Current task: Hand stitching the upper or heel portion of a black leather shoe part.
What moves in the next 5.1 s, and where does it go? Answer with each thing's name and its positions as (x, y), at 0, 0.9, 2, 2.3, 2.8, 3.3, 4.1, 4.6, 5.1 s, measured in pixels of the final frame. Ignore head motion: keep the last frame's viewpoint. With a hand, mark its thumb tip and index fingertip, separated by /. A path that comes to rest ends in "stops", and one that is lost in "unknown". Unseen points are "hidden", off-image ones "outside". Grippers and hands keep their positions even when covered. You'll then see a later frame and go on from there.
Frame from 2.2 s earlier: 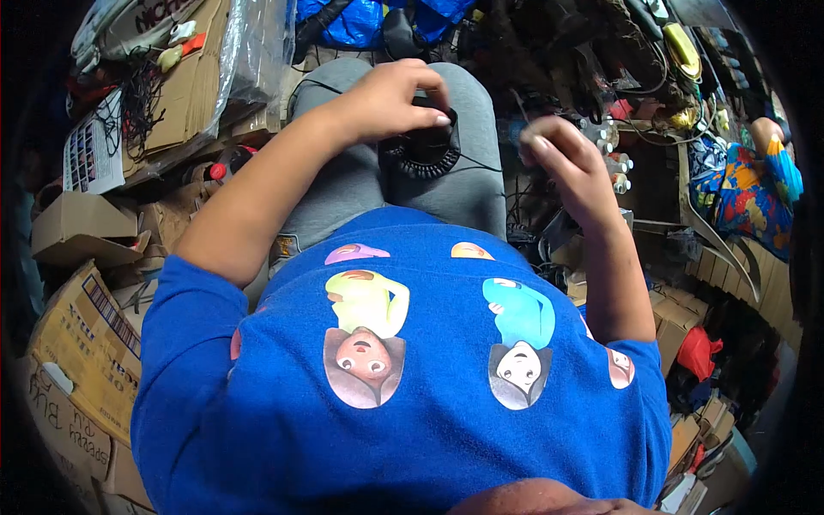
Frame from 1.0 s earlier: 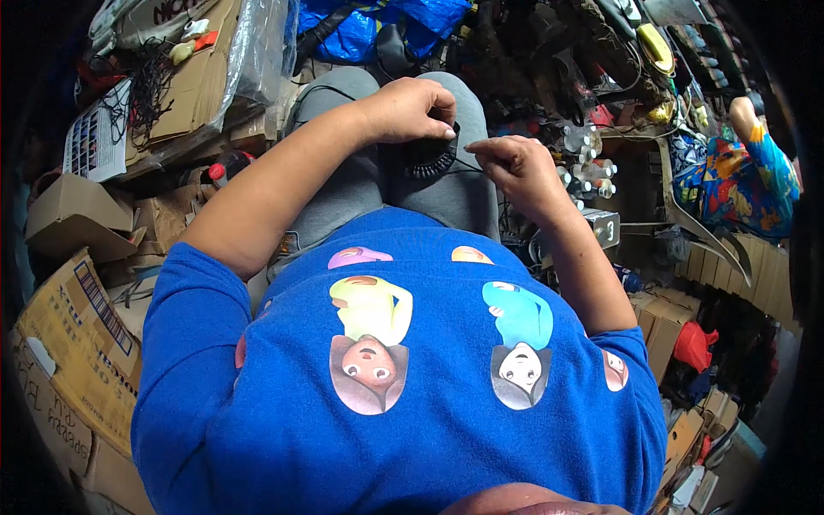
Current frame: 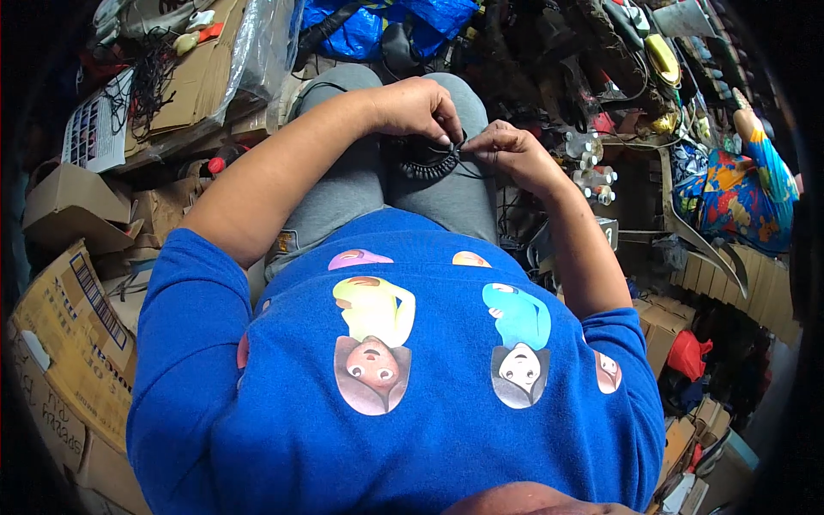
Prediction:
black stitching thread: (470, 171) (467, 173) (327, 105) (330, 96) (472, 171) (331, 97) (471, 164) (374, 132) (311, 92)
metal sewing needle: (460, 148) (453, 152) (433, 146) hidden hidden hidden hidden hidden hidden
metal sewing needle: hidden (441, 148) (456, 149) (467, 153) (485, 161) (487, 162) (490, 163) hidden hidden
left hand: (442, 148)/(458, 141) (406, 142)/(426, 137) (422, 148)/(428, 132) (430, 148)/(429, 141) (424, 143)/(423, 136) (418, 144)/(422, 138) (319, 135)/(317, 123) (331, 110)/(344, 88) (441, 149)/(442, 139)
right hand: (475, 160)/(465, 149) (487, 165)/(460, 150) (460, 158)/(452, 145) (454, 156)/(459, 152) (495, 168)/(496, 166) (466, 156)/(463, 151) (504, 176)/(500, 166) (534, 181)/(531, 167) (468, 154)/(460, 145)

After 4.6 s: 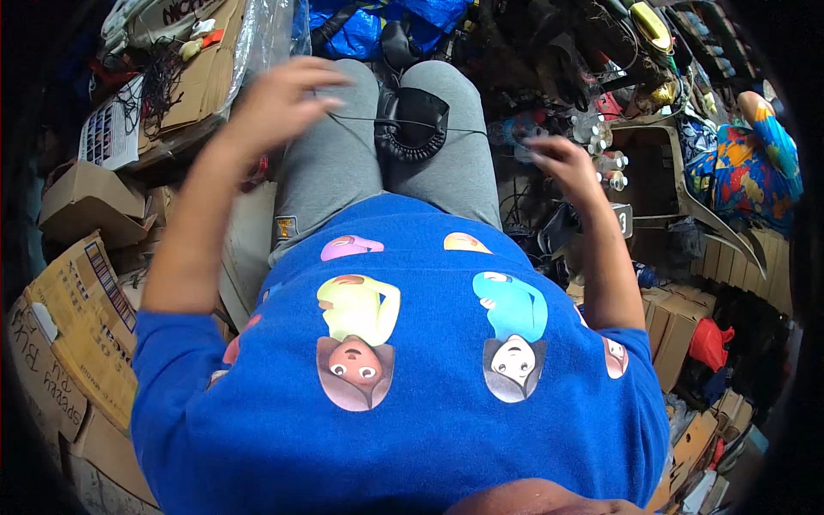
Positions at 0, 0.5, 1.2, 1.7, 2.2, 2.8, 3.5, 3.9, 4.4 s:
black leather shoe part: (415, 125) (416, 137) (418, 144) (412, 136) (412, 126) (412, 126) (420, 139) stops
black stitching thread: (367, 121) (302, 88) (301, 88) (295, 88) (408, 125) (466, 140) (465, 143) (462, 143) (457, 146)
metal sewing needle: hidden hidden hidden hidden hidden hidden (492, 138) (452, 132) (449, 131)
left hand: (320, 101)/(332, 80) (433, 131)/(434, 123) (421, 143)/(441, 136) (425, 126)/(433, 118) (276, 103)/(266, 122) (233, 49)/(244, 60) (439, 125)/(433, 113) (435, 123)/(442, 118) (435, 123)/(443, 119)
right hand: (537, 162)/(532, 148) (463, 136)/(454, 127) (470, 148)/(451, 142) (460, 137)/(449, 129) (632, 152)/(619, 141) (580, 158)/(563, 153) (495, 160)/(512, 168) (481, 145)/(464, 131) (473, 143)/(460, 129)

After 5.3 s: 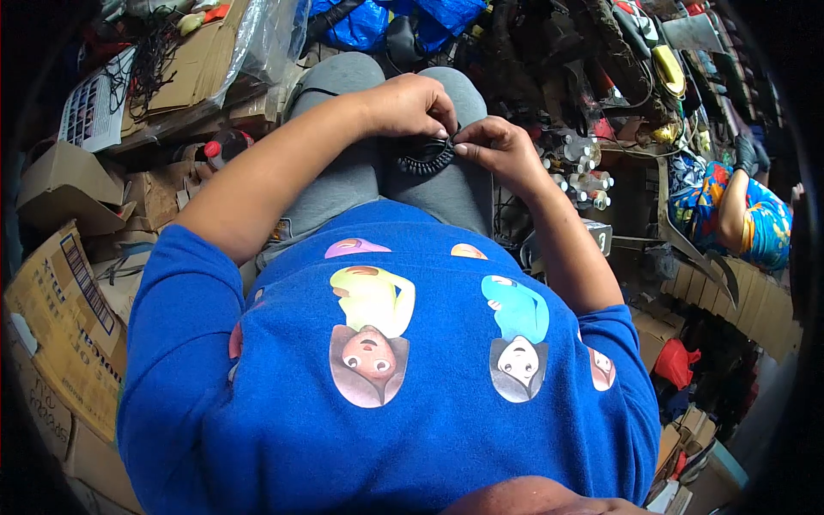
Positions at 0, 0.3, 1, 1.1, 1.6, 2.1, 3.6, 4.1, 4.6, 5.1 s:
black leather shoe part: (424, 149) (425, 139) (427, 139) (427, 139) (431, 146) (432, 143) (420, 131) (420, 131) (420, 131) (423, 147)
black stitching thread: (315, 93) (313, 104) (311, 113) (311, 112) (318, 111) (317, 111) (358, 114) (409, 130) (364, 129) (314, 85)
metal sewing needle: hidden hidden (437, 142) (437, 142) hidden hidden (497, 140) (476, 152) hidden hidden
left hand: (435, 133)/(449, 127) (389, 139)/(415, 125) (408, 143)/(423, 138) (405, 142)/(423, 135) (420, 144)/(434, 136) (435, 144)/(433, 134) (309, 118)/(315, 111) (353, 143)/(353, 134) (320, 103)/(329, 81) (440, 139)/(441, 130)
right hand: (460, 154)/(455, 141) (473, 172)/(459, 153) (487, 154)/(459, 142) (485, 153)/(460, 143) (471, 158)/(454, 143) (455, 147)/(454, 141) (508, 149)/(508, 147) (483, 159)/(482, 155) (532, 178)/(524, 161) (466, 146)/(461, 135)

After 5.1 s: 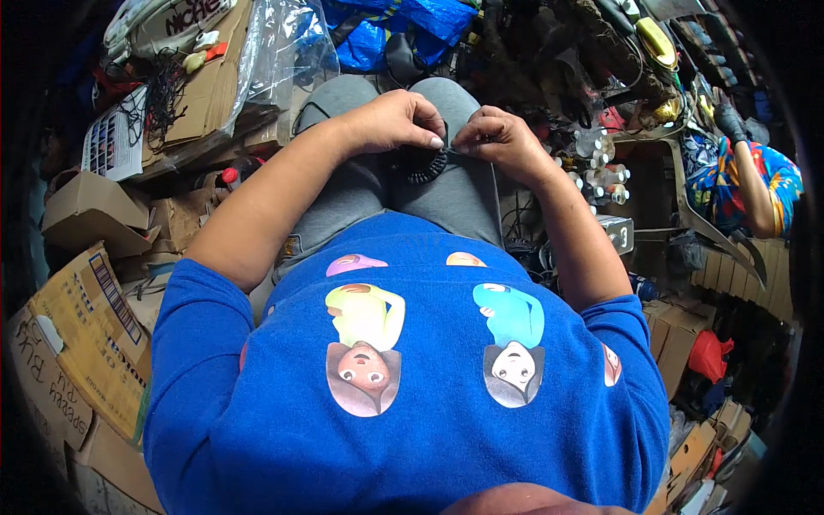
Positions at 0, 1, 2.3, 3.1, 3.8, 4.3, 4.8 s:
black leather shoe part: (421, 157) (418, 160) (419, 142) (438, 129) (429, 134) (428, 136) (427, 148)
black stitching thread: (313, 109) (311, 110) (445, 147) (322, 132) (322, 124) (465, 157) (466, 158)
left hand: (437, 148)/(438, 139) (427, 147)/(437, 138) (327, 124)/(335, 110) (409, 174)/(415, 148) (410, 178)/(412, 159) (424, 144)/(422, 134) (445, 136)/(450, 132)
right hand: (464, 152)/(458, 142) (465, 158)/(457, 152) (548, 119)/(541, 99) (471, 150)/(477, 158) (450, 153)/(472, 162) (491, 173)/(510, 184) (490, 164)/(473, 148)

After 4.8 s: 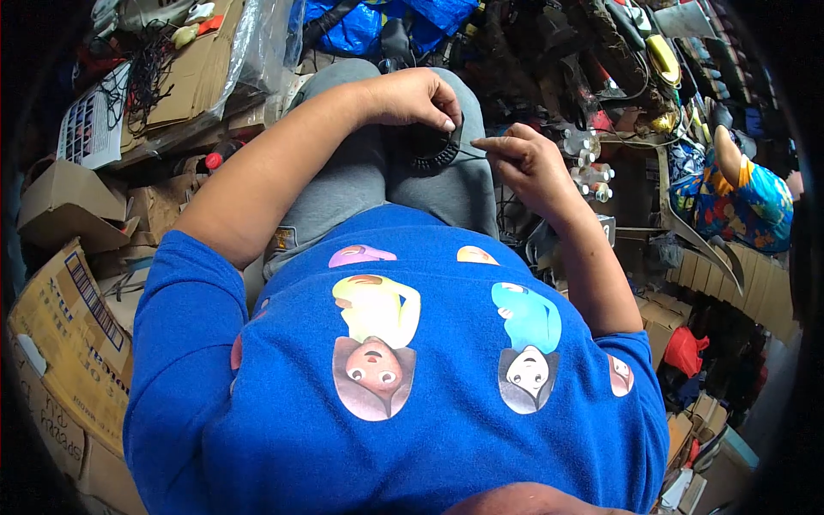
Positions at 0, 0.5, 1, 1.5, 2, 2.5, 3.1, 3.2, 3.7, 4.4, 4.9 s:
black stitching thread: (471, 154) (469, 156) (470, 158) (472, 159) (432, 130) (317, 101) (318, 96) (319, 95) (318, 100) (325, 94) (474, 152)
metal sewing needle: (466, 143) (463, 143) (460, 141) (461, 140) (454, 143) (449, 147) (451, 145) (452, 144) (432, 141) (431, 138) hidden
metal sewing needle: hidden hidden hidden hidden hidden (438, 138) (438, 140) (438, 141) (456, 146) (467, 141) hidden
left hand: (450, 131)/(454, 126) (448, 132)/(456, 127) (446, 136)/(456, 131) (439, 142)/(456, 137) (387, 124)/(422, 114) (408, 144)/(420, 137) (405, 136)/(425, 134) (405, 138)/(424, 136) (417, 140)/(431, 129) (417, 135)/(419, 127) (428, 141)/(433, 136)
right hand: (495, 162)/(479, 146) (488, 165)/(476, 148) (489, 158)/(469, 141) (481, 148)/(466, 142) (476, 164)/(463, 146) (478, 177)/(454, 153) (478, 153)/(457, 143) (477, 153)/(456, 143) (470, 161)/(454, 143) (471, 147)/(474, 146) (515, 140)/(514, 140)

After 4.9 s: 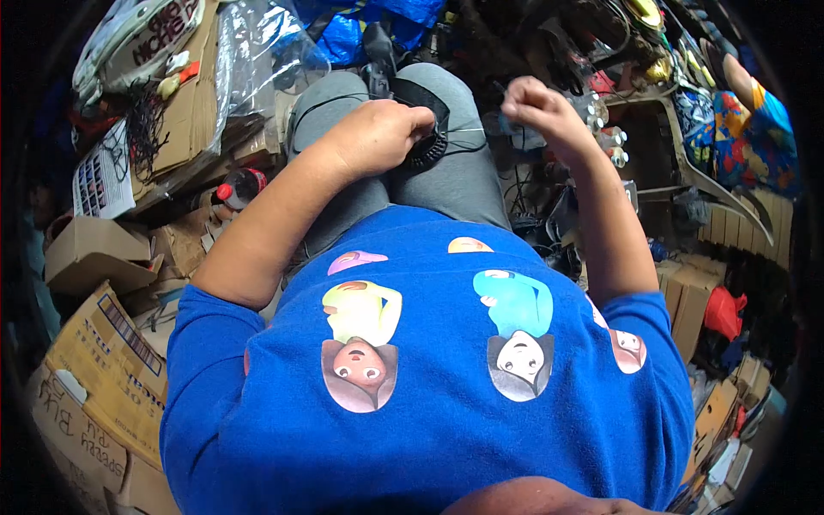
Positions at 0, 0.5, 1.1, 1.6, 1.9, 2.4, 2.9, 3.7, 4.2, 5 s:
black leather shoe part: (426, 129) (414, 122) (408, 140) (408, 140) (408, 140) (417, 145) (415, 146) (413, 146) (414, 140) (407, 124)
black stitching thread: (466, 139) (318, 106) (460, 148) (404, 127) (464, 138) (303, 101) (300, 101) (462, 146) (312, 101) (452, 134)
left hand: (417, 137)/(422, 132) (401, 139)/(411, 132) (382, 93)/(393, 106) (120, 172)/(116, 162) (396, 127)/(403, 104) (432, 134)/(435, 125) (424, 141)/(442, 133) (424, 135)/(434, 125) (420, 127)/(415, 112) (272, 60)/(286, 81)
right hand: (505, 120)/(505, 120) (455, 138)/(459, 133) (500, 50)/(473, 60) (612, 175)/(609, 168) (505, 138)/(493, 123) (461, 139)/(452, 130) (463, 150)/(451, 139) (462, 136)/(451, 133) (452, 138)/(453, 136) (544, 172)/(548, 181)

